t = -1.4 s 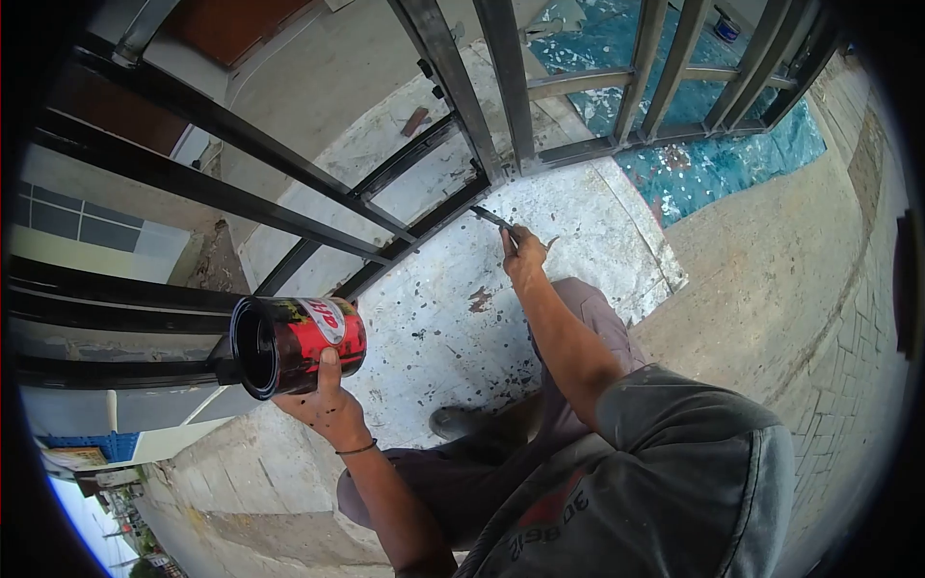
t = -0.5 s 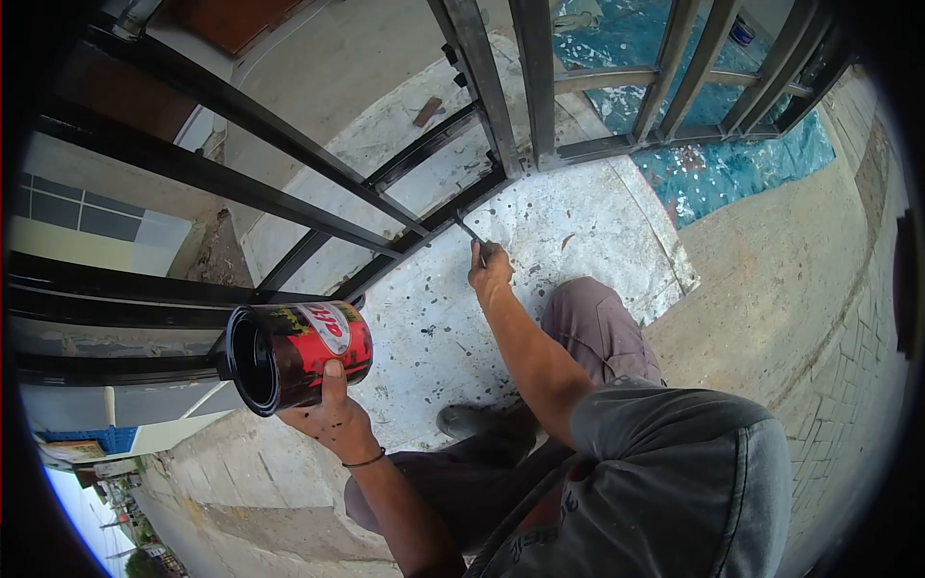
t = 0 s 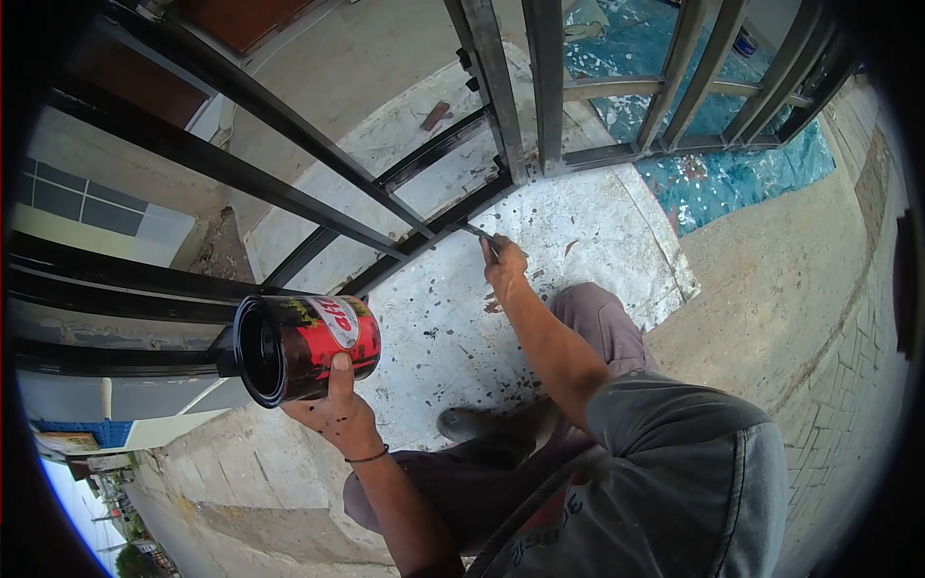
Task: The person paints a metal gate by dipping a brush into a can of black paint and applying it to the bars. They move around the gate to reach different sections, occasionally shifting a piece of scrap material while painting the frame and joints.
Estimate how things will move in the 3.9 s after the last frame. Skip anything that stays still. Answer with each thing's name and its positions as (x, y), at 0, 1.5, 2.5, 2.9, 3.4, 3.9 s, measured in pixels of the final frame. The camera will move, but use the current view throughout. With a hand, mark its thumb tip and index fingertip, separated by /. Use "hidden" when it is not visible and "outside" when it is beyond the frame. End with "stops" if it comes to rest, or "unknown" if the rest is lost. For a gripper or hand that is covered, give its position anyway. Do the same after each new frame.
red and black paint can: (306, 348) (296, 353) (291, 353) (289, 350) (286, 357) (291, 347)
flat paintbrush with dark handle: (484, 237) (455, 235) (460, 192) (440, 187) (503, 160) (483, 170)
left hand: (335, 353)/(281, 341) (328, 360)/(270, 349) (326, 364)/(259, 351) (326, 360)/(257, 351) (321, 366)/(256, 355) (335, 360)/(261, 349)
right hand: (497, 234)/(497, 235) (476, 235)/(473, 236) (478, 182)/(480, 189) (446, 175)/(448, 193) (506, 164)/(504, 169) (475, 187)/(471, 175)

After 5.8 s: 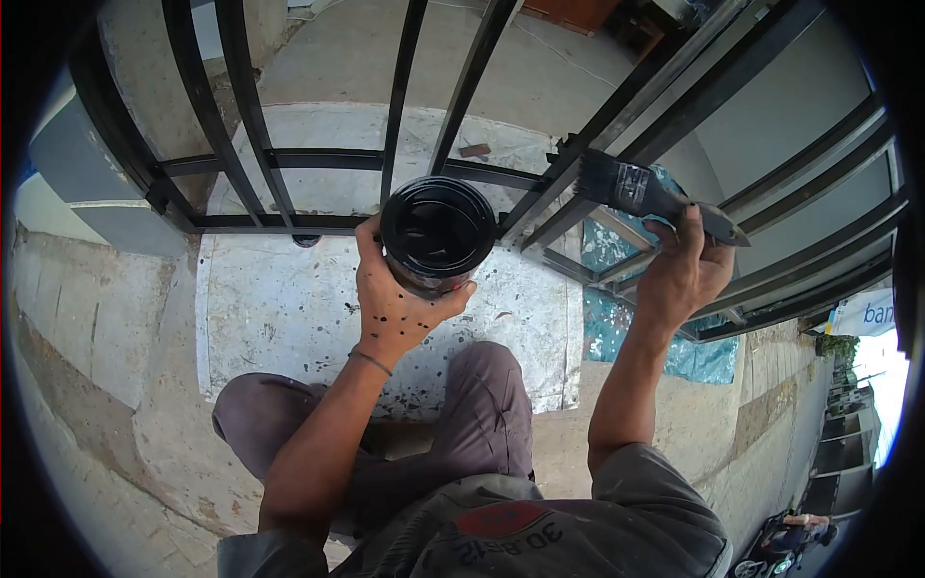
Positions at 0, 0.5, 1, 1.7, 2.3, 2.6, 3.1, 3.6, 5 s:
red and black paint can: (437, 238) (478, 269) (482, 268) (464, 253) (446, 233) (446, 233) (448, 230) (456, 228) (458, 224)
flat paintbrush with dark handle: (653, 198) (541, 217) (533, 232) (571, 257) (739, 116) (810, 67) (652, 167) hidden (731, 133)
left hand: (470, 284)/(397, 214) (498, 313)/(442, 237) (499, 311)/(449, 239) (496, 297)/(438, 228) (483, 277)/(407, 204) (482, 277)/(408, 203) (484, 277)/(409, 203) (497, 278)/(418, 200) (498, 274)/(424, 202)
right hand: (688, 207)/(690, 203) (524, 231)/(546, 203) (541, 212)/(551, 201) (606, 256)/(603, 252) (749, 104)/(750, 121) (812, 64)/(814, 83) (653, 153)/(663, 167) unknown

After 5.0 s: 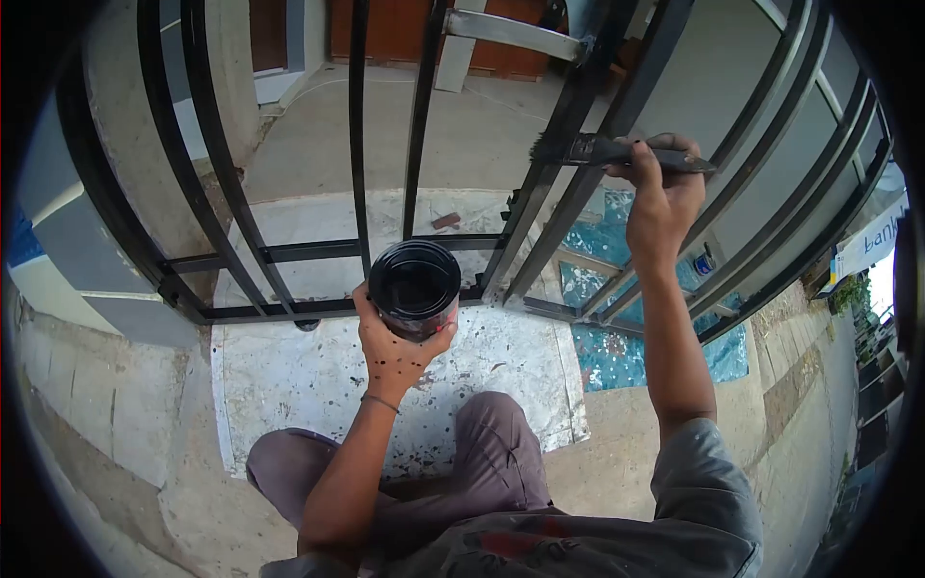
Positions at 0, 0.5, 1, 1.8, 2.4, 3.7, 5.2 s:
red and black paint can: (415, 290) (437, 299) (436, 301) (415, 290) (415, 291) (417, 295) (404, 288)
flat paintbrush with dark handle: (614, 152) (479, 245) (480, 253) (556, 264) (603, 166) (512, 283) (497, 317)
left hand: (454, 324)/(386, 277) (466, 333)/(404, 280) (462, 334)/(404, 286) (453, 321)/(389, 277) (454, 323)/(389, 278) (453, 325)/(391, 282) (441, 321)/(379, 279)
right hand: (635, 142)/(644, 143) (469, 257)/(479, 227) (485, 239)/(496, 222) (579, 264)/(580, 264) (599, 162)/(611, 172) (510, 282)/(517, 287) (513, 319)/(512, 322)

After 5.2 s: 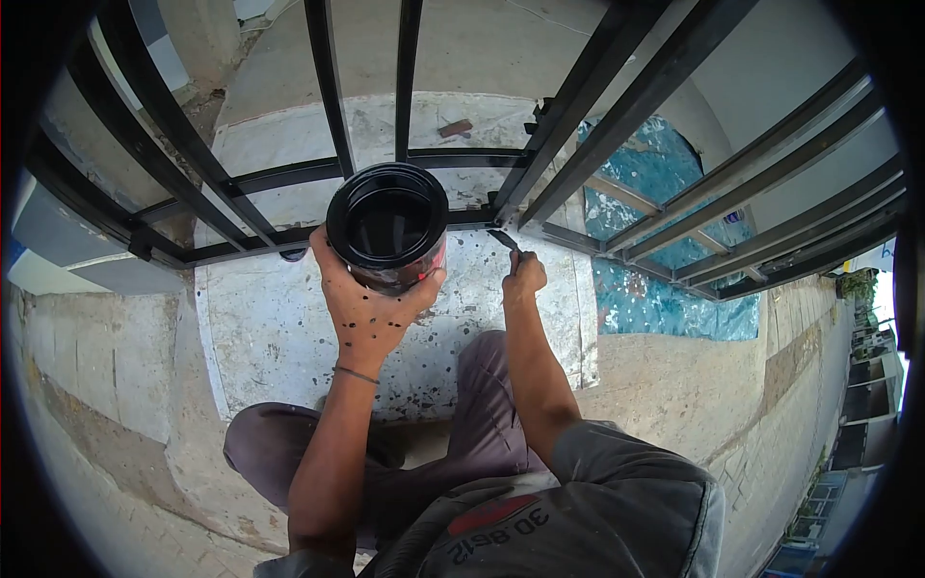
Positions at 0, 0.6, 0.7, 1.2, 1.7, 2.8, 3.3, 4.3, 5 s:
red and black paint can: (387, 228) (388, 228) (389, 229) (388, 226) (389, 236) (399, 237) (459, 253) (479, 262) (443, 242)
flat paintbrush with dark handle: (510, 244) (514, 239) (510, 241) (505, 253) (514, 244) (613, 135) (707, 100) (531, 234) (598, 222)
left hand: (439, 274)/(352, 216) (438, 272)/(356, 214) (440, 273)/(357, 215) (443, 271)/(354, 215) (450, 284)/(353, 221) (458, 285)/(357, 217) (496, 303)/(418, 228) (501, 313)/(434, 233) (482, 291)/(400, 222)
right hand: (529, 248)/(528, 251) (526, 254)/(519, 249) (521, 256)/(514, 250) (519, 256)/(518, 256) (529, 257)/(524, 254) (622, 154)/(618, 141) (797, 137)/(786, 111) (536, 201)/(576, 157) (641, 209)/(642, 202)

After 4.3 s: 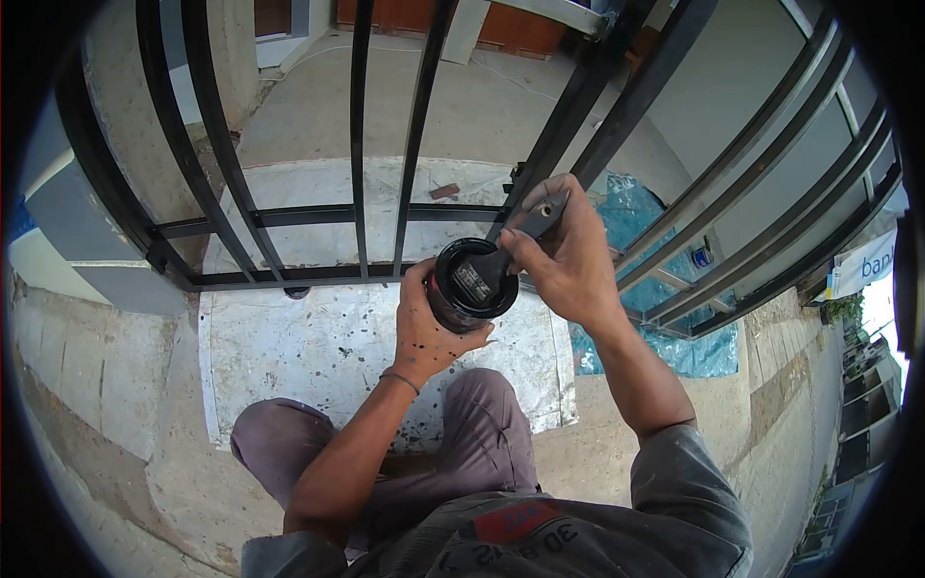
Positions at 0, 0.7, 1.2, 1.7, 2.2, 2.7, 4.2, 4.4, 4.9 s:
red and black paint can: (471, 286) (445, 268) (444, 256) (438, 256) (436, 258) (439, 260) stops
flat paintbrush with dark handle: (509, 251) (562, 256) (711, 41) outside outside outside outside outside outside
left hand: (488, 327)/(438, 263) (473, 307)/(414, 252) (473, 297)/(411, 243) (473, 298)/(410, 242) (476, 300)/(409, 244) (479, 302)/(414, 246) stops
right hand: (511, 229)/(537, 201) (595, 244)/(595, 239) (708, 45)/(715, 47) (606, 5)/outside outside (596, 11)/outside (592, 9)/outside (601, 11)/outside outside

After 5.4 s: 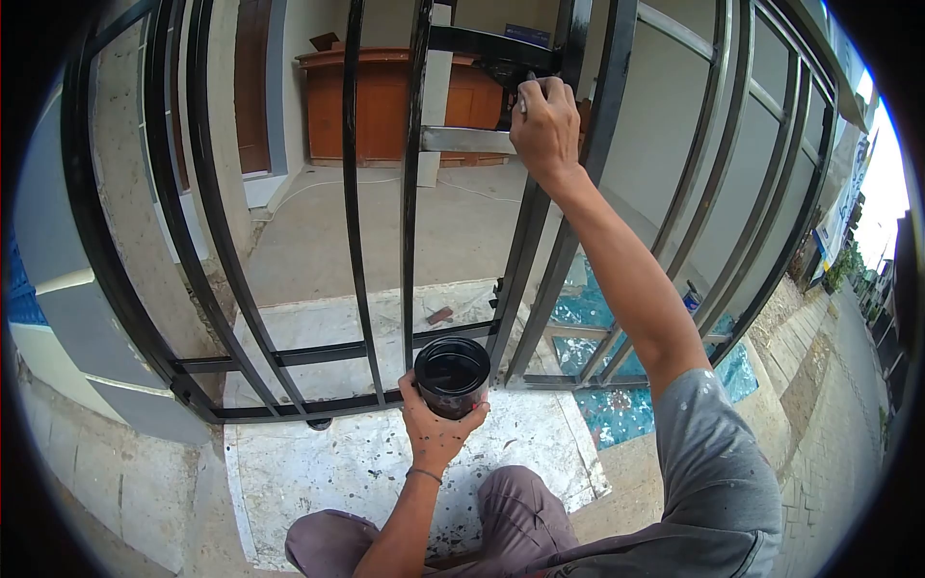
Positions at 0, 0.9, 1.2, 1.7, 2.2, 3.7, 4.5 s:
red and black paint can: (452, 376) (456, 375) (454, 376) (473, 370) stops
flat paintbrush with dark handle: (526, 87) (472, 81) (574, 98) (514, 61) (513, 59) (525, 69) (506, 75)
left hand: (486, 404)/(426, 369) (488, 402)/(431, 367) (486, 402)/(428, 369) (497, 400)/(442, 364) stops
right hand: (521, 104)/(524, 89) (482, 119)/(472, 107) (568, 95)/(575, 88) (520, 73)/(523, 54) (517, 72)/(524, 60) (521, 78)/(531, 68) (514, 80)/(502, 68)

